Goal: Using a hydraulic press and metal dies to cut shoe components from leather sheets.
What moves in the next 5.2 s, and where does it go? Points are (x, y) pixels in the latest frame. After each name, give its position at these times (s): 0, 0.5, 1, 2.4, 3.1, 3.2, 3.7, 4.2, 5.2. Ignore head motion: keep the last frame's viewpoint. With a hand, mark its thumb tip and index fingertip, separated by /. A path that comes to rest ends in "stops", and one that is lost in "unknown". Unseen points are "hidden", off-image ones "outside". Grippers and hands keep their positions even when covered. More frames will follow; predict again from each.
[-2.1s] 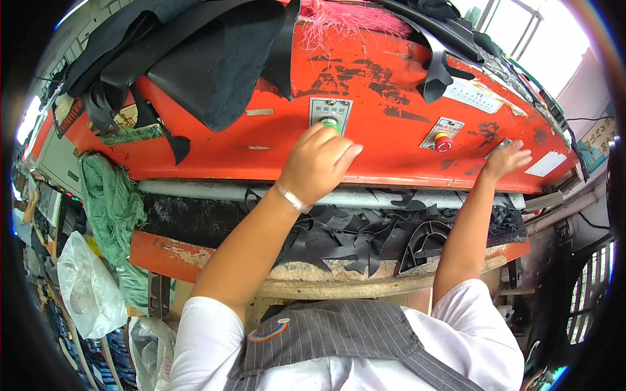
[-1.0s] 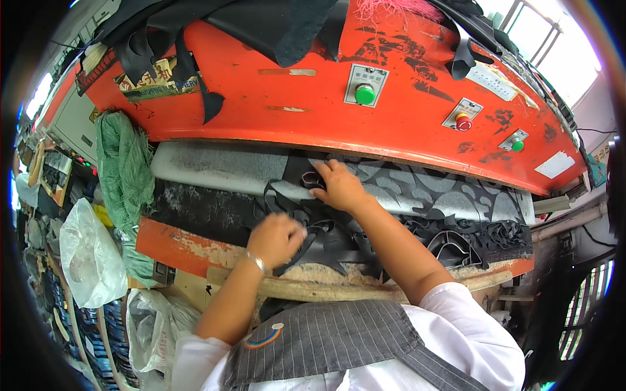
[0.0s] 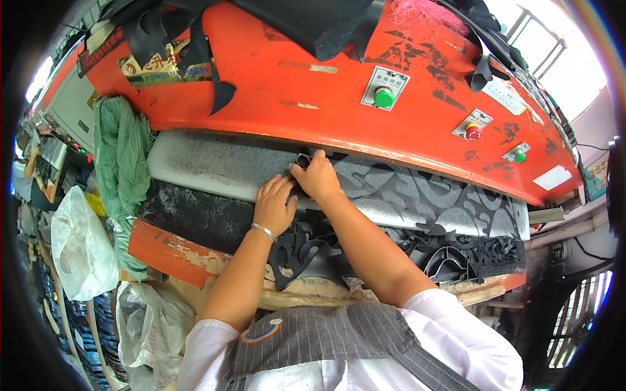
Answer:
small metal ring die: (304, 160) hidden hidden hidden (402, 249) (424, 256) (491, 247) hidden hidden
black leather sheet: (411, 194) (411, 194) (411, 194) (411, 194) (411, 194) (411, 194) (411, 194) (411, 194) (417, 183)
small black leather cutouts: hidden hidden hidden hidden hidden (420, 260) (338, 309) outside hidden
left hand: (293, 199)/(292, 181) (408, 151)/(396, 153) (313, 271)/(300, 276) (283, 266)/(280, 257) (395, 256)/(388, 249) (419, 262)/(413, 258) (339, 313)/(337, 314) outside (283, 153)/(274, 154)
right hand: (293, 168)/(315, 162) (537, 165)/(542, 171) (514, 177)/(518, 175) (285, 154)/(291, 140) (411, 263)/(412, 253) (432, 268)/(433, 259) (489, 252)/(496, 235) (393, 171)/(381, 167) (484, 186)/(484, 185)

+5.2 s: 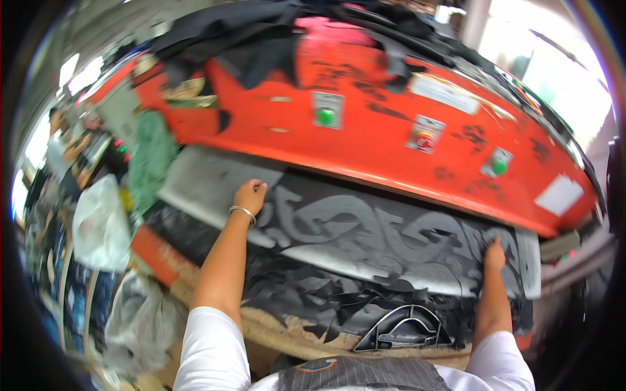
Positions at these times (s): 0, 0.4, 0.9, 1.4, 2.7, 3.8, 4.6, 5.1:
large curved metal die: (406, 329) (406, 329) (406, 329) (406, 329) (363, 249) (327, 213) hidden hidden
black leather sheet: (377, 227) (385, 232) (399, 224) (410, 228) (383, 220) stops
left hand: (263, 184)/(258, 184) (286, 164)/(274, 171) (272, 197)/(251, 194) (291, 215)/(282, 193) (262, 277)/(268, 252) (291, 199)/(290, 169) (337, 176)/(326, 184) (286, 320)/(280, 316)
right hand: (492, 241)/(494, 241) (485, 238)/(487, 238) (486, 263)/(488, 263) (481, 296)/(491, 288) (415, 228)/(420, 201) (345, 242)/(369, 225) (549, 213)/(557, 219) (341, 348)/(352, 318)

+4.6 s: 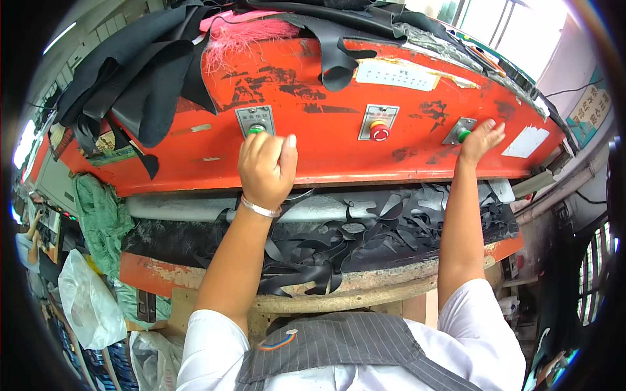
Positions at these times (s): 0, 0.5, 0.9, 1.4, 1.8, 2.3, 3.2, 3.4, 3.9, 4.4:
large curved metal die: hidden hidden (285, 182) (285, 191) (307, 160) (314, 166) (314, 167) (316, 166) (321, 174) hidden
sliding press tray with grey cutting board: (323, 239) (315, 229) (312, 221) (314, 232) stops
left hand: (290, 140)/(283, 150) (293, 284)/(287, 284) (294, 286)/(286, 285) (270, 227)/(265, 211) (272, 205)/(264, 184) (270, 184)/(268, 178) (266, 183)/(263, 180) (267, 181)/(264, 178) (265, 170)/(262, 164) (291, 259)/(286, 260)
right hand: (489, 121)/(501, 125) (350, 291)/(347, 260) (339, 291)/(334, 275) (263, 194)/(263, 191) (328, 137)/(331, 134) (343, 170)/(351, 151) (349, 192)/(355, 168) (351, 191)/(357, 168) (422, 149)/(445, 138) (359, 248)/(371, 217)

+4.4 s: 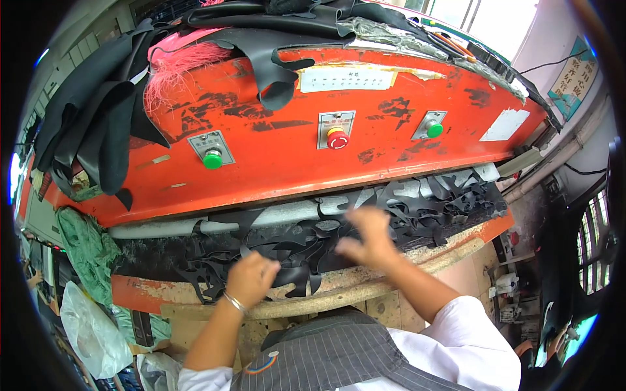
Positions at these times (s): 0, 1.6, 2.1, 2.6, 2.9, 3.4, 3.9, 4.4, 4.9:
large curved metal die: hidden (270, 260) (372, 238) (427, 213) (420, 219) (418, 228) (443, 250) (382, 170) (349, 162)
curved black leather cutouts: hidden (281, 254) (288, 315) outside outside hidden hidden hidden hidden
left hand: (275, 267)/(271, 268) (286, 263)/(278, 244) (270, 320)/(264, 310) outside outside (335, 198)/(325, 185) (397, 238)/(399, 213) (387, 251)/(384, 236) (337, 192)/(329, 184)
right hand: (343, 249)/(352, 216) (298, 275)/(299, 251) (403, 252)/(403, 229) (426, 210)/(418, 190) (407, 216)/(406, 195) (395, 250)/(395, 221) (465, 230)/(455, 233) (390, 206)/(390, 195) (366, 185)/(360, 161)

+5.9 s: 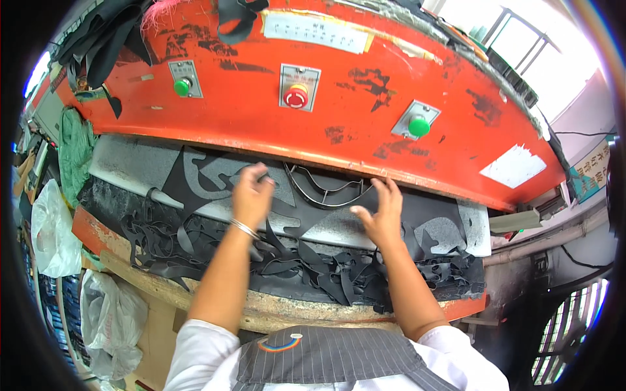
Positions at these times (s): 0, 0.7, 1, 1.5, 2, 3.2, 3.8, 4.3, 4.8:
large curved metal die: (328, 186) hidden hidden hidden (329, 162) (359, 179) (361, 181) (382, 199) (382, 199)
sliding press tray with grey cutting board: (279, 239) (279, 239) (254, 196) (297, 255) (297, 255) (297, 255) (297, 255) (297, 255) (294, 261)
left hand: (267, 177)/(261, 167) (296, 266)/(288, 266) (367, 265)/(358, 257) (375, 281)/(365, 270) (314, 258)/(310, 237) (291, 185)/(289, 179) (294, 187)/(292, 181) (186, 107)/(191, 110) (300, 307)/(291, 310)
right hand: (353, 209)/(376, 182) (372, 266)/(381, 254) (389, 271)/(385, 252) (395, 199)/(380, 193) (345, 185)/(336, 176) (381, 216)/(391, 192) (382, 216)/(392, 193) (398, 176)/(421, 158) (343, 335)/(347, 310)

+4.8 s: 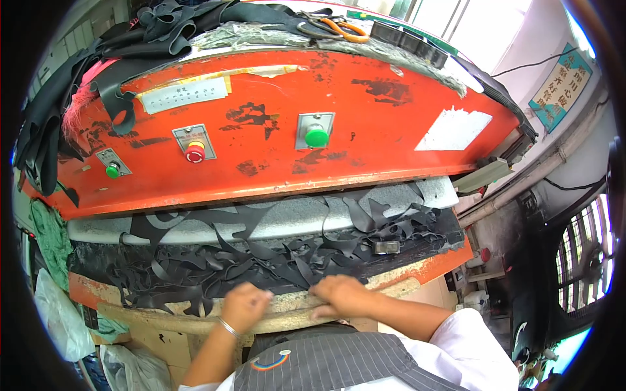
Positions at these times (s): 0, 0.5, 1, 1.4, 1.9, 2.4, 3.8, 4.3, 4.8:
large curved metal die: (313, 181) (313, 181) (293, 174) (294, 185) (378, 186) (356, 170) (368, 174) hidden hidden
sliding press tray with grey cutting board: (269, 259) (279, 253) (295, 238) (295, 238) (295, 238) (295, 238) (295, 238) (295, 238) (295, 252)
left hand: (267, 294)/(262, 299) (297, 311)/(288, 312) (261, 164)/(254, 161) (243, 189)/(246, 173) (349, 235)/(332, 226) (334, 197)/(322, 180) (227, 173)/(209, 161) (182, 221)/(177, 216) (332, 297)/(327, 300)
right hand: (315, 314)/(315, 291) (324, 318)/(317, 305) (344, 280)/(330, 270) (331, 270)/(315, 252) (340, 254)/(349, 184) (374, 194)/(363, 174) (364, 186)/(374, 158) (308, 218)/(313, 203) (362, 310)/(360, 291)

